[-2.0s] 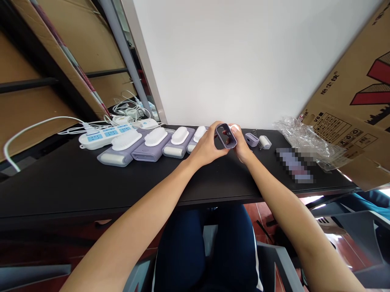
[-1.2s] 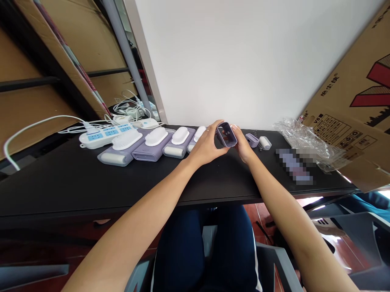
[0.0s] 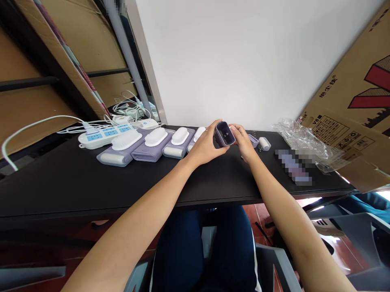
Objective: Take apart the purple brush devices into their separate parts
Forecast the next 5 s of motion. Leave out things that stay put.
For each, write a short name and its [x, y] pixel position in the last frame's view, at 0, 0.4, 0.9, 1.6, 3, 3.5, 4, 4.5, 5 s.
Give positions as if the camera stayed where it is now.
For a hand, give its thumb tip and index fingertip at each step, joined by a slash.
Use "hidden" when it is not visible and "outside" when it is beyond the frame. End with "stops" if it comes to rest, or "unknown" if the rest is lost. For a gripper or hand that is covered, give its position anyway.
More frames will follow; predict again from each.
purple brush housing: [224, 134] [223, 134] [220, 130] [220, 131] [234, 137] stops
white oval brush head: [232, 128] [233, 129] [263, 126] hidden [265, 138] stops
purple housing with white brush: [196, 140] [196, 140] [196, 140] [196, 140] [205, 135] [214, 145] [217, 135] [213, 131] [208, 125]
clear plastic cap: [191, 148] [191, 148] hidden hidden hidden [212, 155] [219, 153] [209, 152] [217, 145]
small white lint roller: hidden hidden hidden hidden hidden [212, 155] [210, 153] [209, 152] [217, 145]
left hand: [226, 147]/[222, 121] [226, 148]/[221, 120] [224, 143]/[216, 115] [225, 143]/[215, 116] [209, 145]/[207, 129] [212, 131]/[209, 130] [210, 125]/[212, 130] [216, 131]/[206, 113] [205, 116]/[202, 116]
right hand: [231, 126]/[228, 127] [234, 125]/[231, 127] [263, 122]/[263, 124] [253, 130]/[256, 121] [236, 145]/[241, 136] [220, 143]/[222, 138] [215, 150]/[223, 124] [222, 139]/[223, 126] [219, 141]/[221, 142]

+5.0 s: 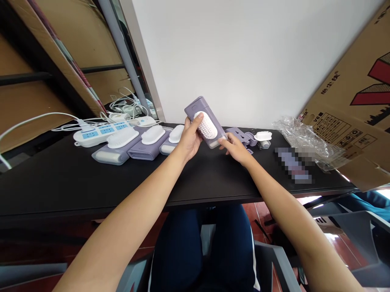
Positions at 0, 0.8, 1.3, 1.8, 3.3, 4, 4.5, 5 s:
purple housing with white brush: [205, 122] [213, 131] [195, 120] [201, 123] [211, 129] [211, 129] [207, 126] [206, 125]
clear plastic cap: [216, 143] [236, 132] [260, 124] [250, 134] [262, 153] stops
small white lint roller: [216, 143] [235, 130] [217, 115] [222, 121] [235, 129] [236, 128] [238, 125] [252, 140]
left hand: [203, 113]/[200, 113] [203, 112]/[199, 120] [179, 103]/[178, 116] [188, 107]/[183, 117] [202, 116]/[197, 124] [199, 118]/[194, 125] [193, 115]/[189, 122] [191, 114]/[188, 121]
right hand: [217, 139]/[220, 140] [232, 124]/[233, 129] [261, 118]/[258, 121] [248, 134]/[251, 128] [232, 132]/[226, 127] [234, 131]/[230, 129] [243, 122]/[238, 124] [248, 144]/[252, 131]

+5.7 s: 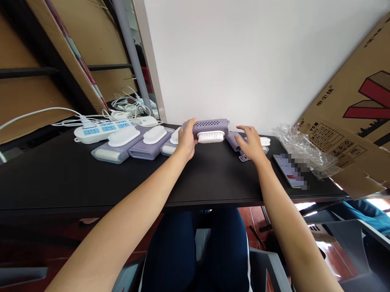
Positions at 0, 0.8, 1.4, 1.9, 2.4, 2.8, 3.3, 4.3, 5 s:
purple housing with white brush: [209, 127] [220, 132] [200, 122] [195, 126] [195, 128] [195, 128] [192, 127] [189, 125] [188, 123]
purple end cap: hidden [210, 142] [215, 131] [210, 135] [208, 143] [207, 144] [206, 142] stops
left hand: [194, 118]/[193, 122] [212, 125]/[216, 134] [194, 113]/[199, 120] [177, 109]/[182, 116] [176, 108]/[181, 117] [175, 107]/[180, 117] [173, 106]/[178, 117] [169, 105]/[176, 115] [165, 103]/[173, 114]
right hand: [236, 135]/[235, 127] [235, 118]/[227, 126] [215, 128]/[214, 137] [208, 137]/[211, 140] [205, 143]/[205, 143] [205, 144]/[205, 143] [205, 143]/[204, 142] stops

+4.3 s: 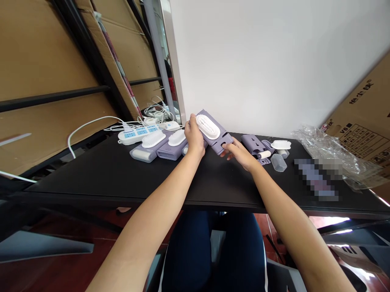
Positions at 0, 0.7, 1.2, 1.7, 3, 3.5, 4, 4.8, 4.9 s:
purple housing with white brush: [208, 128] [207, 127] [206, 126] [203, 125] [210, 128] [212, 127] [202, 121] [199, 122] [211, 129]
purple end cap: [222, 144] [223, 142] [223, 143] [223, 143] [225, 143] [226, 141] [230, 137] [256, 128] [255, 128]
small purple slotted plate: hidden hidden hidden hidden hidden hidden hidden [242, 110] [247, 104]
left hand: [192, 111]/[197, 119] [188, 109]/[194, 119] [187, 108]/[195, 119] [185, 108]/[192, 116] [194, 113]/[200, 116] [198, 111]/[198, 117] [181, 110]/[187, 117] [181, 112]/[186, 115] [197, 114]/[199, 120]
right hand: [222, 146]/[222, 144] [222, 144]/[223, 145] [223, 146]/[223, 144] [222, 145]/[223, 144] [224, 143]/[224, 143] [223, 141]/[224, 142] [230, 134]/[230, 138] [256, 126]/[256, 131] [255, 126]/[257, 130]

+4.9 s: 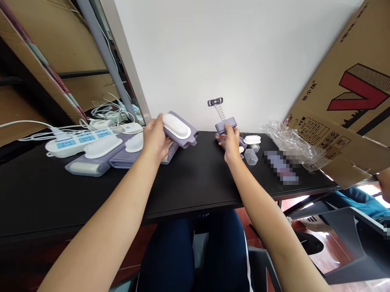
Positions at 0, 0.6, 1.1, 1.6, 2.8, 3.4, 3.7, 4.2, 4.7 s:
purple housing with white brush: [178, 129] [197, 152] stops
purple end cap: [226, 126] [227, 128] [217, 129] [213, 130] [215, 131] [212, 131] [208, 132] [242, 119] [245, 124]
metal coil spring: [219, 112] [209, 123] [199, 129] [194, 130] [197, 126] [195, 128] [191, 128] [232, 100] [239, 109]
small purple slotted plate: [215, 101] [194, 119] [179, 130] [172, 130] [176, 124] [178, 128] [176, 128] [183, 127] [218, 156]
left hand: [160, 114]/[164, 120] [188, 131]/[191, 135] [180, 118]/[185, 126] [176, 121]/[178, 126] [175, 111]/[183, 122] [175, 115]/[186, 126] [173, 118]/[183, 127] [183, 121]/[187, 128] [212, 139]/[215, 139]
right hand: [225, 123]/[228, 128] [229, 122]/[225, 129] [217, 123]/[216, 129] [213, 138]/[210, 125] [215, 127]/[215, 125] [209, 133]/[211, 122] [211, 139]/[203, 126] [238, 122]/[248, 112] [245, 121]/[252, 121]

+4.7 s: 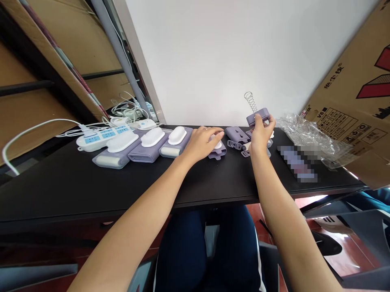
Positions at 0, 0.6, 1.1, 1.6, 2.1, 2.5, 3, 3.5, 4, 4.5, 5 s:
purple housing with white brush: [216, 148] [216, 148] [216, 148] [216, 148] [216, 148] [216, 148] [216, 148] [216, 148] [216, 148] [201, 145] [201, 142]
purple end cap: [258, 118] [236, 119] [215, 130] [236, 122] [246, 130] [251, 134] stops
metal coil spring: [250, 101] [218, 102] [188, 108] [169, 108] [219, 111] [235, 118] [238, 128] [236, 128] stops
left hand: [223, 134]/[225, 133] [217, 133]/[219, 134] [213, 124]/[213, 128] [190, 111]/[190, 117] [215, 131]/[215, 131] [224, 141]/[223, 140] [216, 135]/[218, 136] [209, 129]/[212, 131] [206, 128]/[209, 129] [200, 123]/[204, 125] [189, 119]/[193, 119]
right hand: [257, 114]/[265, 113] [237, 116]/[239, 115] [215, 127]/[218, 123] [237, 117]/[235, 119] [244, 128]/[247, 122] [228, 121]/[228, 117] [244, 133]/[245, 125] [244, 132]/[241, 127] [239, 134]/[236, 128] [207, 141]/[212, 128] [205, 153]/[206, 132]

